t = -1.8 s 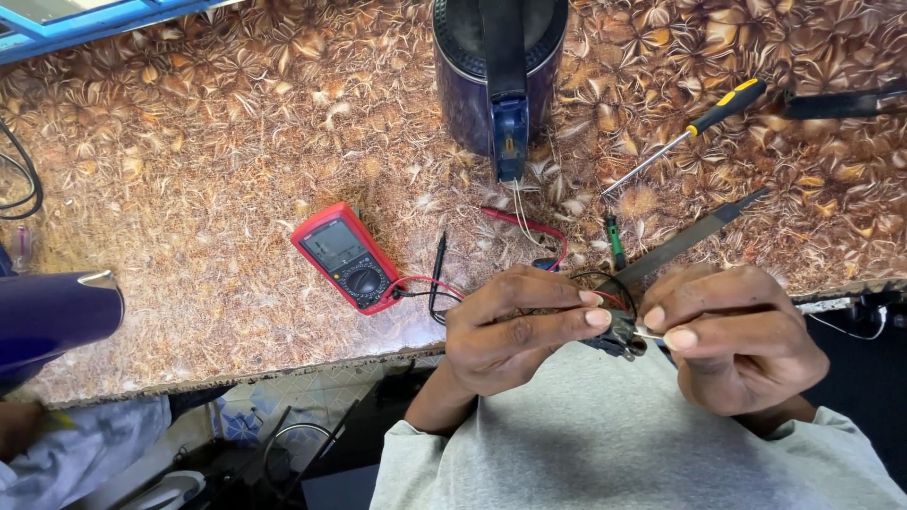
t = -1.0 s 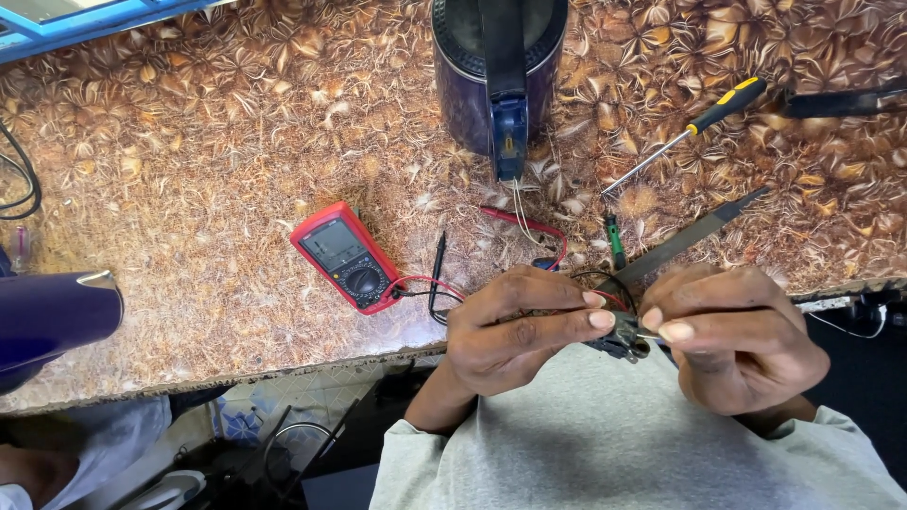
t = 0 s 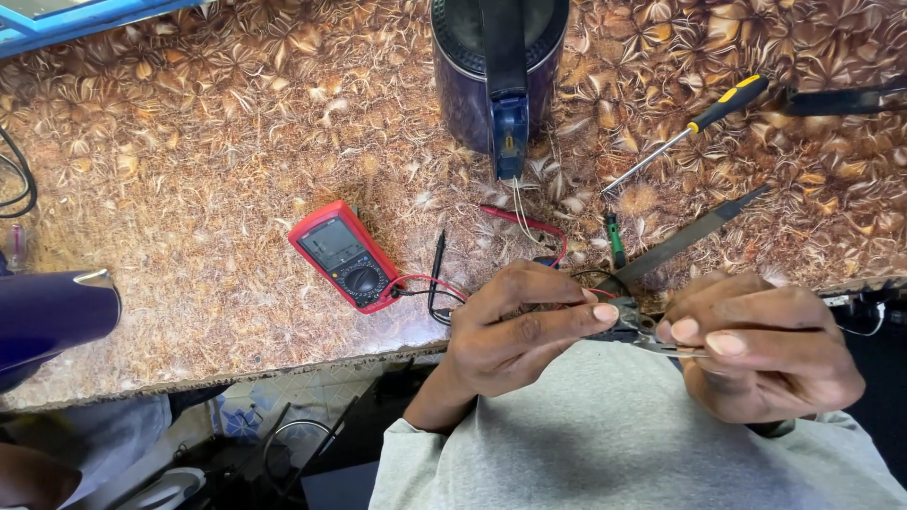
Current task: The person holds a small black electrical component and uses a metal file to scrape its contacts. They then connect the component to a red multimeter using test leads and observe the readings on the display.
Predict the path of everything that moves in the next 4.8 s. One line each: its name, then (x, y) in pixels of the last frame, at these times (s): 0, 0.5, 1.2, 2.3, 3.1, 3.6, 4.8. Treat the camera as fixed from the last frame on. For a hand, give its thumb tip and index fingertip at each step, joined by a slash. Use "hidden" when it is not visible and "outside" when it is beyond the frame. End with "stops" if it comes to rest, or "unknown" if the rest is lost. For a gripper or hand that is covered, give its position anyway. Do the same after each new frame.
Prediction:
small black electrical switch component: (624, 326) (615, 339) (610, 356) (610, 355) (614, 364) stops
small thin metal blade: (677, 350) (669, 338) (662, 358) (657, 363) (649, 373) stops
left hand: (582, 321)/(598, 313) (576, 326)/(594, 317) (578, 340)/(594, 333) (574, 340)/(592, 333) (577, 345)/(596, 340) stops
right hand: (716, 359)/(717, 342) (720, 335)/(713, 333) (709, 361)/(700, 353) (686, 385)/(696, 373) (674, 391)/(670, 375) (700, 422)/(700, 400) (665, 397)/(679, 377)

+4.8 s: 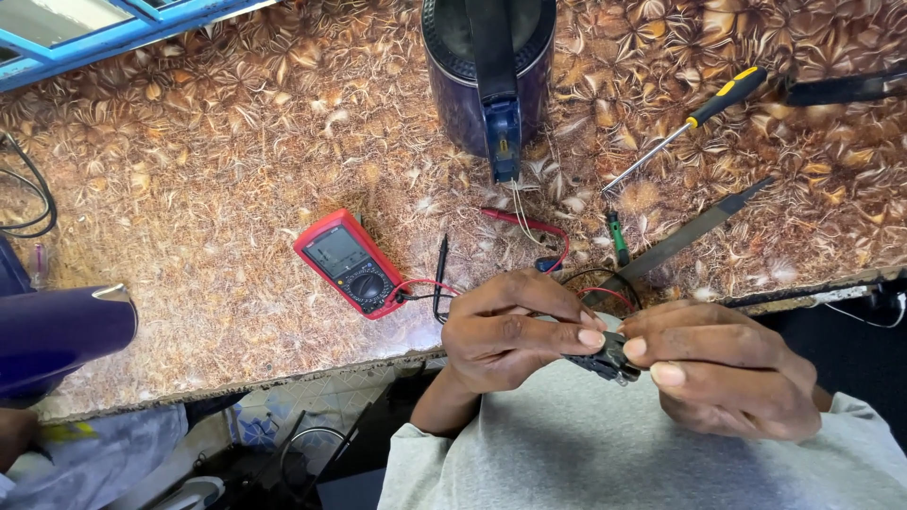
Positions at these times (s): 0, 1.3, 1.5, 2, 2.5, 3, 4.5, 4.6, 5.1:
small black electrical switch component: (607, 360) (606, 371) (608, 371) (610, 368) (625, 356) (625, 345) (481, 240) (481, 241) (474, 250)
small thin metal blade: (638, 367) (634, 370) (636, 370) (638, 370) (680, 363) (678, 346) hidden hidden hidden
left hand: (572, 342)/(586, 331) (571, 350)/(588, 342) (574, 350)/(588, 343) (579, 347)/(590, 343) (594, 347)/(600, 338) (594, 341)/(599, 329) (470, 237)/(475, 233) (469, 238)/(474, 234) (463, 253)/(471, 245)
right hand: (658, 392)/(670, 371) (660, 403)/(689, 380) (652, 393)/(696, 384) (669, 399)/(698, 386) (715, 384)/(713, 363) (722, 364)/(718, 339) (580, 224)/(581, 217) (567, 216)/(572, 212) (503, 233)/(519, 226)

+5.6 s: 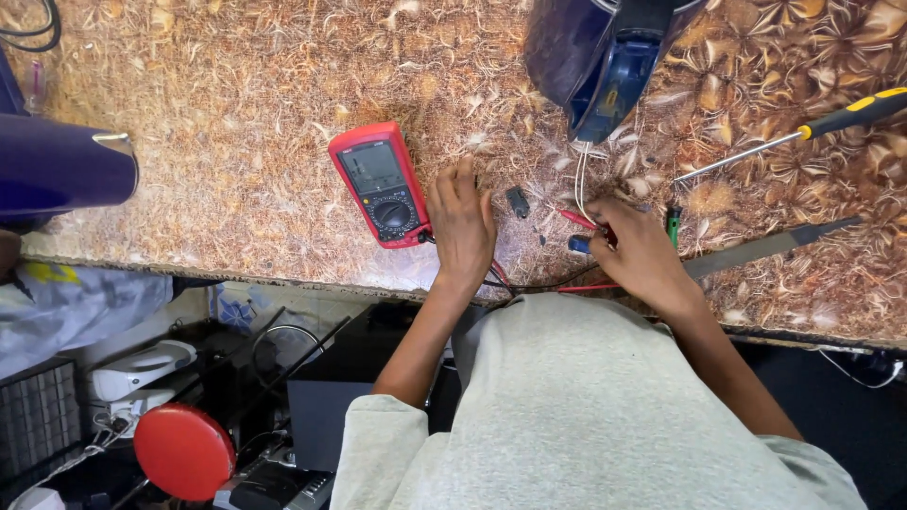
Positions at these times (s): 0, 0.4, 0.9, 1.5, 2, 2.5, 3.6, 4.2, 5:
small black electrical switch component: (517, 201) (517, 201) (517, 201) (517, 201) (534, 206) (544, 209) (569, 230) (597, 250) (668, 290)
small thin metal blade: (639, 207) (639, 207) (639, 207) (639, 207) (639, 207) (639, 207) hidden hidden (677, 304)
red test probe: (581, 221) (569, 219) (568, 219) (566, 219) (565, 223) (570, 221) (608, 198) stops
black test probe: hidden (486, 215) (499, 227) stops
left hand: (485, 195)/(470, 158) (481, 239)/(479, 222) (492, 251)/(494, 237) (490, 252)/(492, 239) (493, 247)/(496, 232) (496, 244)/(500, 225) (571, 245)/(581, 212) (597, 254)/(587, 220) (652, 290)/(690, 258)
right hand: (596, 239)/(586, 216) (585, 233)/(572, 215) (584, 234)/(571, 216) (586, 235)/(574, 219) (579, 238)/(566, 224) (586, 236)/(577, 223) (639, 220)/(631, 205) (670, 233)/(665, 233) (689, 301)/(703, 291)

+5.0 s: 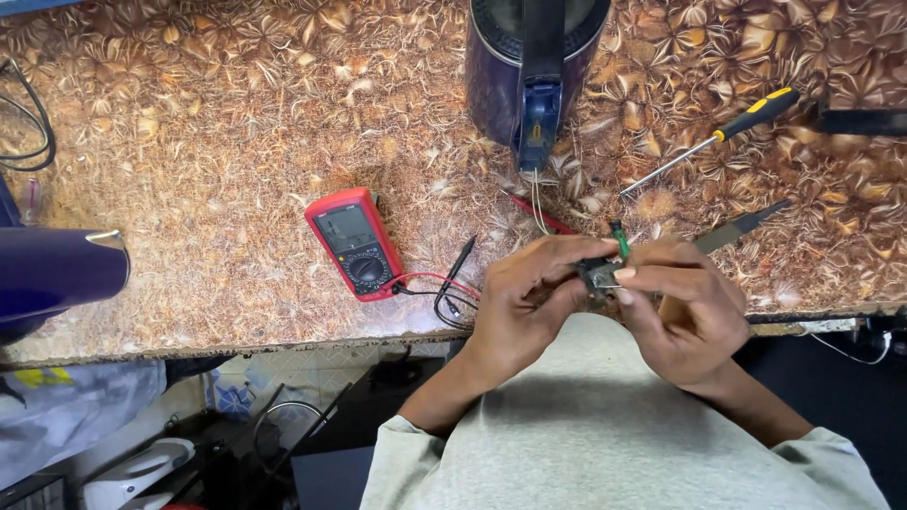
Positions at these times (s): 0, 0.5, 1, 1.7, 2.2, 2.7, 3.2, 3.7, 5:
small black electrical switch component: (599, 276) (604, 292) (621, 303) (622, 314) (630, 314) (630, 317) (622, 312) stops
small thin metal blade: (609, 288) (636, 295) (647, 299) (649, 311) (656, 311) (657, 311) hidden hidden hidden
left hand: (588, 280)/(606, 245) (591, 290)/(607, 266) (598, 297)/(621, 275) (598, 303)/(626, 283) (597, 301)/(628, 285) (600, 305)/(630, 286) (596, 309)/(621, 282) (595, 306)/(621, 278) (590, 298)/(624, 281)
right hand: (620, 284)/(628, 272) (674, 313)/(663, 296) (681, 307)/(663, 298) (690, 317)/(658, 311) (702, 305)/(673, 309) (690, 321)/(668, 312) (693, 310)/(655, 309) (696, 304)/(654, 303) (688, 310)/(647, 304)

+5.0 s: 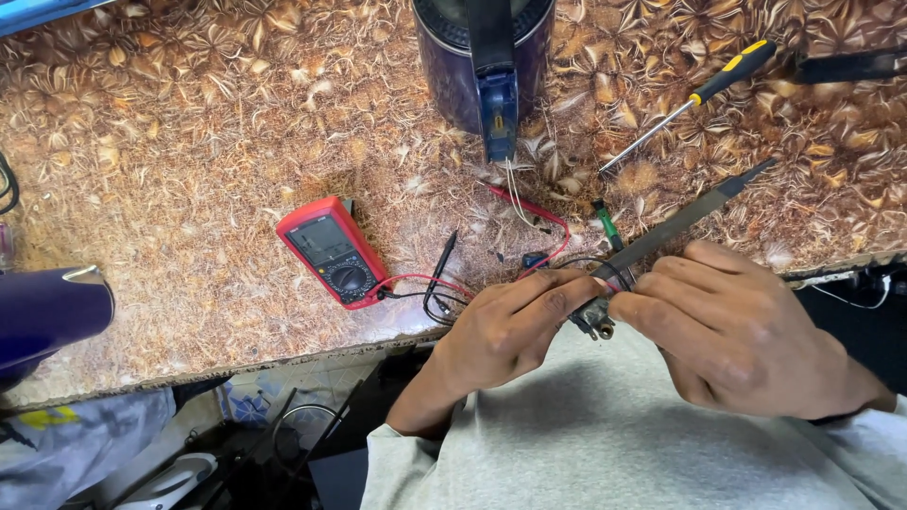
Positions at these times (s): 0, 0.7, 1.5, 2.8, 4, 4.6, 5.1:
small black electrical switch component: (592, 317) (588, 315) (580, 300) (579, 306) (575, 304) (571, 297) (561, 279)
left hand: (562, 301)/(594, 281) (561, 305)/(589, 281) (553, 293)/(582, 268) (551, 299)/(578, 274) (548, 297)/(574, 274) (546, 294)/(573, 265) (535, 264)/(566, 247)
right hand: (660, 308)/(620, 303) (649, 305)/(615, 298) (640, 287)/(611, 287) (646, 306)/(614, 298) (631, 285)/(615, 308) (640, 279)/(619, 305) (633, 263)/(595, 277)

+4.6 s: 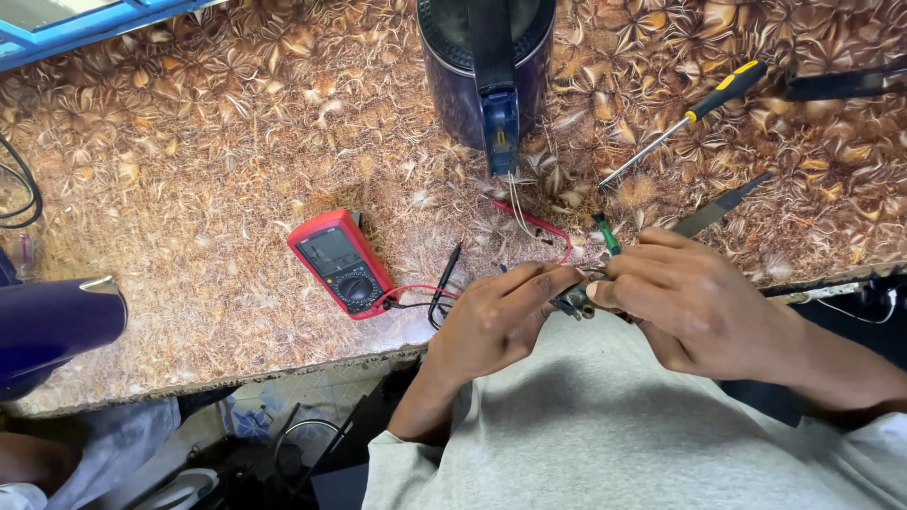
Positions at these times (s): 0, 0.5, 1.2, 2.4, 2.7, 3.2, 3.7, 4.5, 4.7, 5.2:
small black electrical switch component: (572, 300) (562, 282) (474, 205) (454, 210) stops
red test probe: (529, 217) (529, 217) (529, 217) (510, 217) (517, 218) (510, 221) stops
black test probe: (449, 268) (449, 268) hidden hidden (448, 255) stops
left hand: (548, 298)/(574, 269) (537, 269)/(566, 251) (461, 206)/(477, 196) (434, 222)/(438, 208) (462, 261)/(441, 254) (470, 250)/(457, 249) stops
right hand: (638, 282)/(618, 307) (631, 267)/(595, 280) (558, 204)/(554, 202) (529, 229)/(529, 220) (533, 234)/(521, 219) (530, 230)/(515, 221) stops

